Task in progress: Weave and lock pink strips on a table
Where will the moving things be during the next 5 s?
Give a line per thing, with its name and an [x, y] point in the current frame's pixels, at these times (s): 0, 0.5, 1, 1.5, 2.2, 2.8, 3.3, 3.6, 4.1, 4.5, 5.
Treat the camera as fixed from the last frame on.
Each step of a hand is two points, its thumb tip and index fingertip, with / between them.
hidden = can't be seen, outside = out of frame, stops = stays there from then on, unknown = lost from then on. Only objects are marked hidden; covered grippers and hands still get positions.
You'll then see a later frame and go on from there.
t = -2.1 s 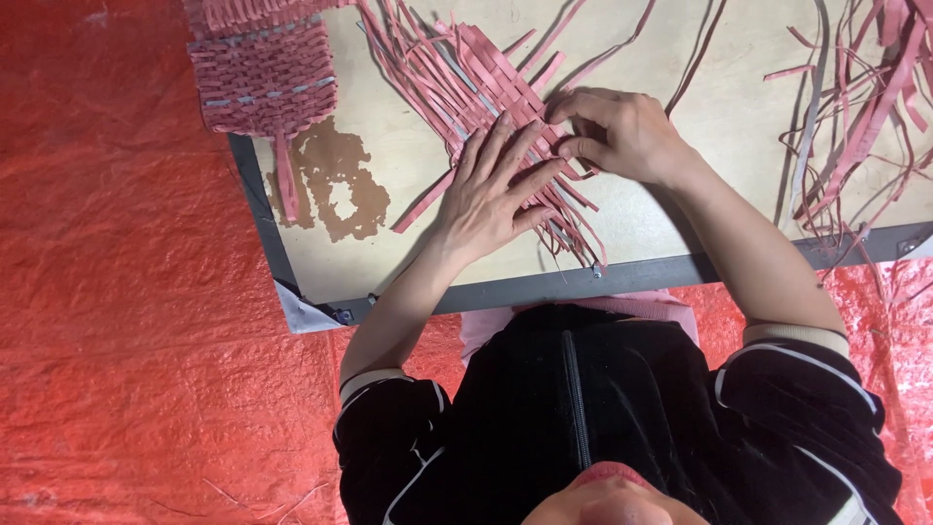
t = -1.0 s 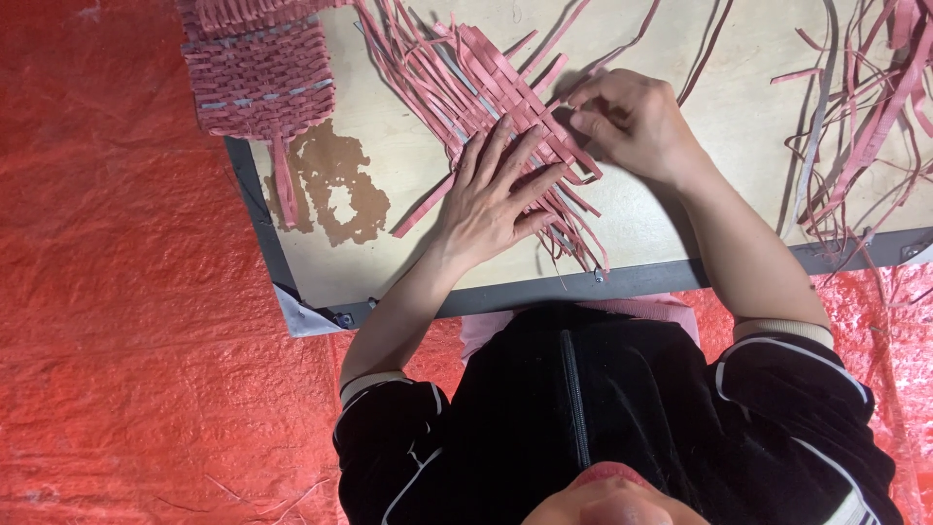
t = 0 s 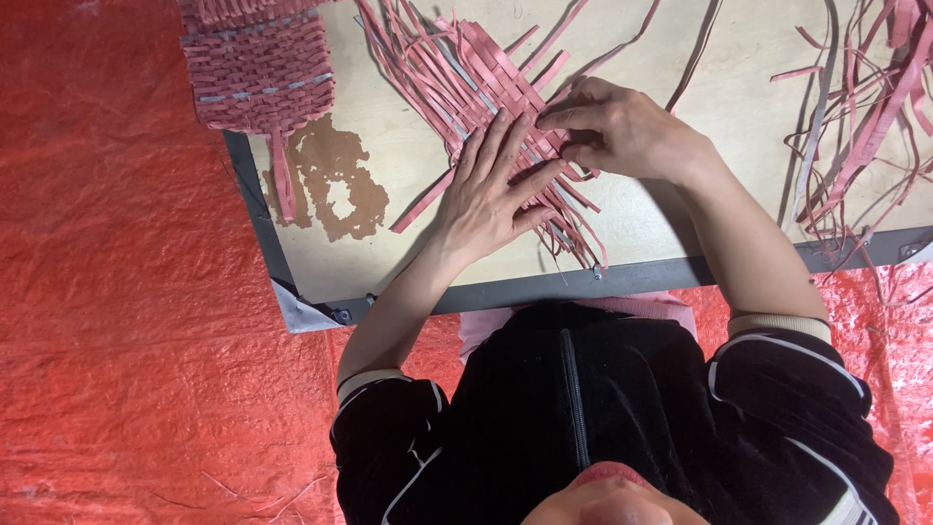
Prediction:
partly woven pink mat with loose strip ends: [504, 127] [503, 129] [496, 130] [487, 134] [487, 134] [488, 132] [490, 125] [491, 123] [492, 123] [493, 123] [470, 127]
left hand: [559, 210]/[566, 155] [499, 117]/[503, 86] [462, 28]/[453, 36] [457, 35]/[451, 14] [450, 28]/[440, 34] [448, 21]/[443, 34] [444, 9]/[442, 30] [450, 7]/[443, 29] [450, 9]/[445, 21] [450, 4]/outside [359, 82]/[348, 65]
right hand: [565, 154]/[538, 123] [554, 150]/[532, 116] [548, 150]/[527, 117] [545, 146]/[530, 117] [551, 147]/[533, 126] [547, 150]/[530, 121] [548, 147]/[527, 116] [558, 139]/[514, 115] [555, 135]/[529, 99] [563, 131]/[561, 119] [567, 116]/[565, 117]

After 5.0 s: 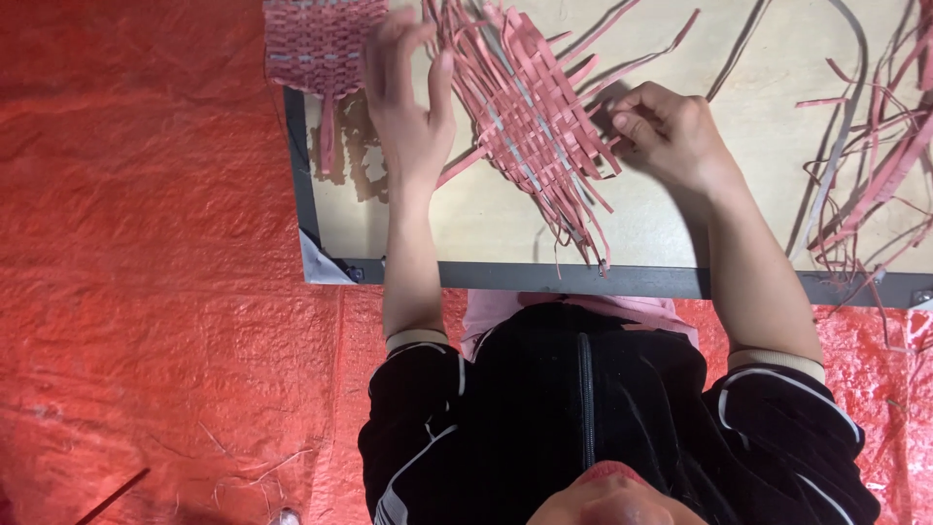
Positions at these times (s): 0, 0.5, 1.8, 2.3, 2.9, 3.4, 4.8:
partly woven pink mat with loose strip ends: [528, 120] [527, 124] [547, 150] [538, 137] [522, 133] [518, 133] [507, 107]
left hand: [442, 54]/[435, 38] [455, 175]/[439, 155] [604, 201]/[582, 128] [569, 200]/[576, 127] [427, 169]/[409, 117] [535, 226]/[525, 193] [497, 168]/[504, 137]
right hand: [620, 122]/[618, 123] [632, 104]/[619, 97] [602, 104]/[601, 115] [605, 123]/[603, 130] [579, 147]/[573, 136] [568, 153]/[574, 144] [535, 194]/[525, 152]

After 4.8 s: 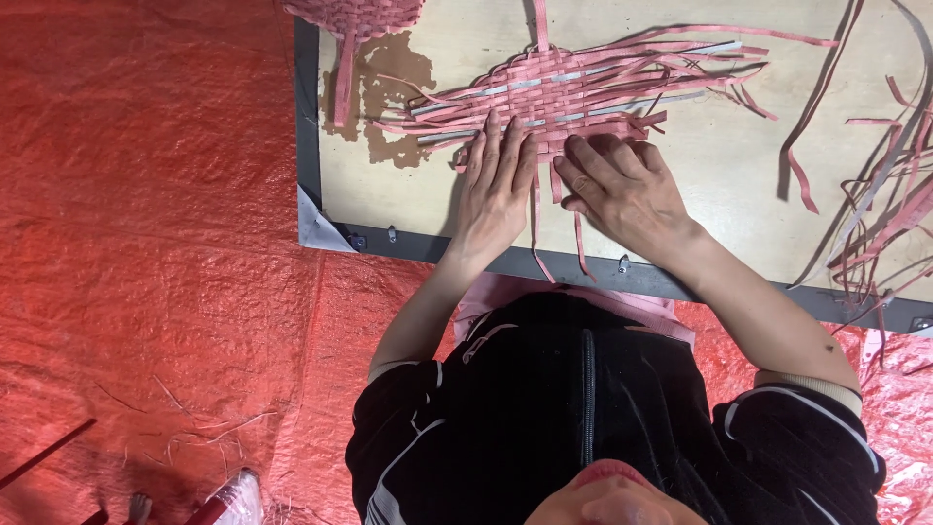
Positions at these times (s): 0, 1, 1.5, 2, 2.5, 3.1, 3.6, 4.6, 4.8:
left hand: [521, 169]/[534, 135] [461, 170]/[476, 164] [528, 148]/[550, 122] [603, 112]/[599, 63] [605, 111]/[606, 58] [607, 108]/[603, 46] [609, 105]/[613, 48] stops
right hand: [561, 204]/[556, 156] [566, 200]/[550, 162] [569, 212]/[553, 162] [597, 177]/[606, 165] [655, 25]/[651, 29] [662, 23]/[650, 51] [652, 30]/[643, 46] [664, 21]/[663, 52] [681, 29]/[649, 40]

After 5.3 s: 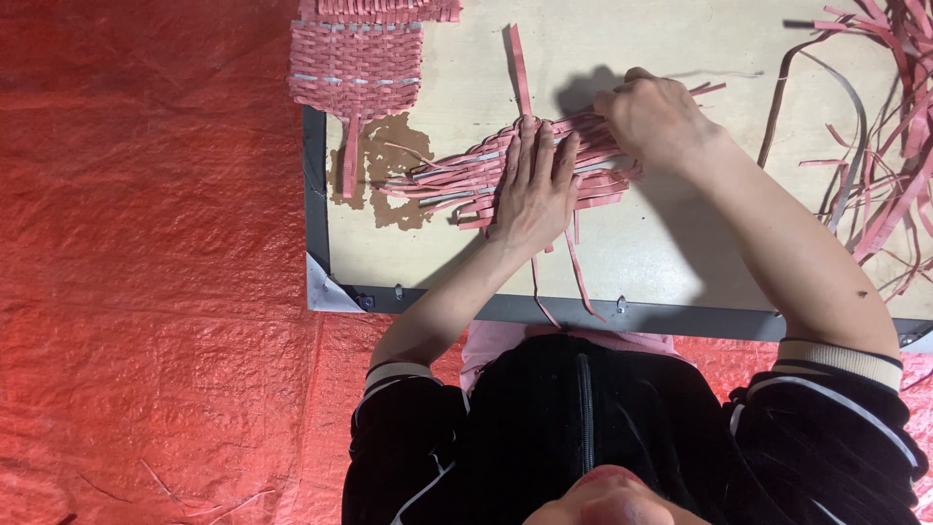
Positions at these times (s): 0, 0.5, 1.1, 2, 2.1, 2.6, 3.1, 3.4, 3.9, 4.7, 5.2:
right hand: [625, 106]/[624, 119] [606, 118]/[615, 135] [629, 111]/[605, 128] [647, 112]/[634, 124] [631, 107]/[632, 124] [598, 115]/[607, 124] [600, 118]/[615, 127] [613, 95]/[601, 97] [575, 109]/[562, 114] [605, 138]/[586, 127] [590, 132]/[582, 119]

